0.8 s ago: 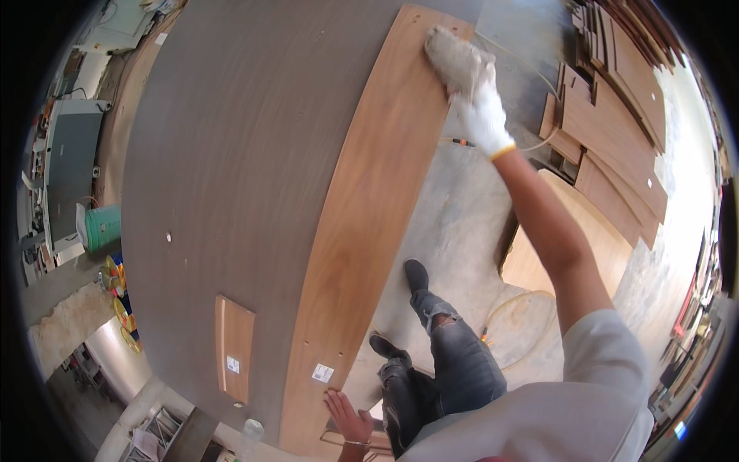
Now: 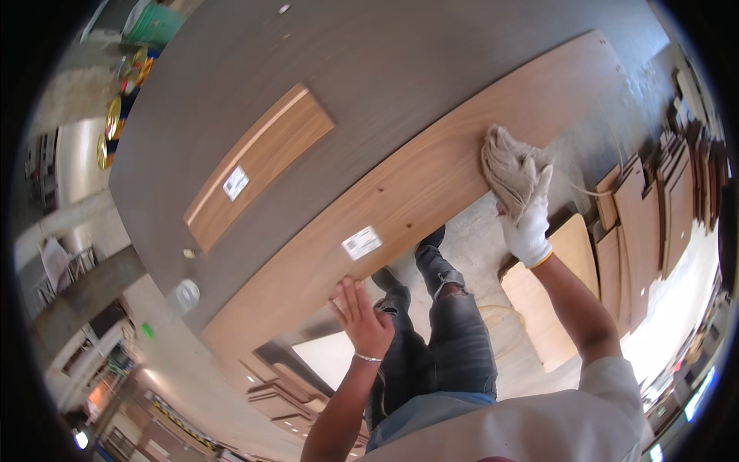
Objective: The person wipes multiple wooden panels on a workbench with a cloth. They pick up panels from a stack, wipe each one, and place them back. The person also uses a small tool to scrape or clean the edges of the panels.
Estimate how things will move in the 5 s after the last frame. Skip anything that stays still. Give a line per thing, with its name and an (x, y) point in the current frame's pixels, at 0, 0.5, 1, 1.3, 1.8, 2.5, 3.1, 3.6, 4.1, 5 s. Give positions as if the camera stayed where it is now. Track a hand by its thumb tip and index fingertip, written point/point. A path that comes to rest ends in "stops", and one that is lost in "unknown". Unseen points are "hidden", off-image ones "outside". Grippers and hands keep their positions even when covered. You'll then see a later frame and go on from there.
beige wiping cloth: (510, 169) (298, 331) (257, 335) (342, 296) (525, 156) (314, 223) (216, 323) (250, 348) (411, 266) (506, 197)
left hand: (376, 312)/(354, 282) (346, 367)/(325, 351) (367, 360)/(353, 347) (311, 343)/(305, 328) (331, 244)/(316, 214) (346, 268)/(318, 251) (398, 303)/(394, 285) (376, 323)/(365, 304) (317, 346)/(299, 331) (363, 312)/(334, 290)
right hand: (492, 207)/(502, 167) (316, 348)/(291, 339) (264, 347)/(254, 337) (357, 313)/(341, 302) (530, 186)/(538, 140) (335, 245)/(302, 226) (231, 326)/(212, 322) (264, 348)/(251, 347) (426, 279)/(408, 273) (509, 215)/(491, 199)

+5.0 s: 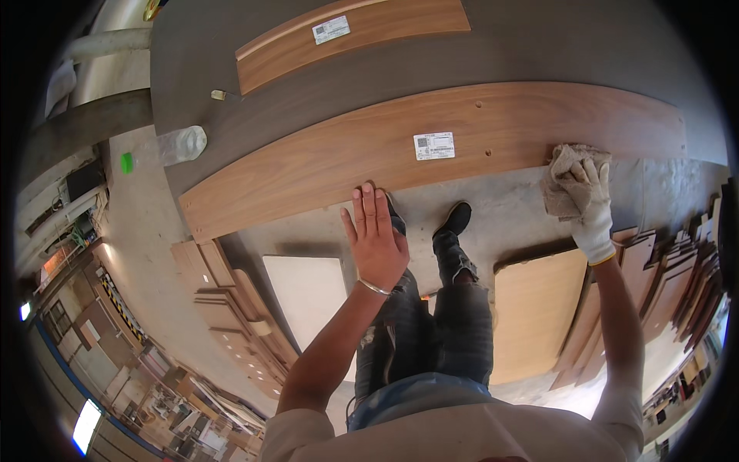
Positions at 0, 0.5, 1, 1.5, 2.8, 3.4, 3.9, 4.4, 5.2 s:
beige wiping cloth: (574, 180) (353, 214) (360, 201) (419, 188) (615, 151) (480, 254) (503, 256) (503, 259) (492, 244)
long wooden panel: (445, 133) (445, 133) (445, 133) (445, 133) (445, 133) (448, 139) (446, 139) (457, 109) (463, 114)
left hand: (389, 231)/(376, 190) (253, 191)/(236, 170) (264, 181)/(240, 161) (266, 188)/(242, 166) (384, 223)/(361, 183) (411, 163)/(419, 123) (387, 172)/(398, 133) (400, 77)/(368, 87) (375, 136)/(382, 101)
right hand: (568, 199)/(563, 175) (351, 235)/(343, 208) (346, 236)/(338, 210) (388, 221)/(398, 189) (603, 175)/(622, 164) (482, 269)/(484, 268) (502, 269)/(499, 266) (504, 273)/(502, 264) (509, 255)/(501, 242)

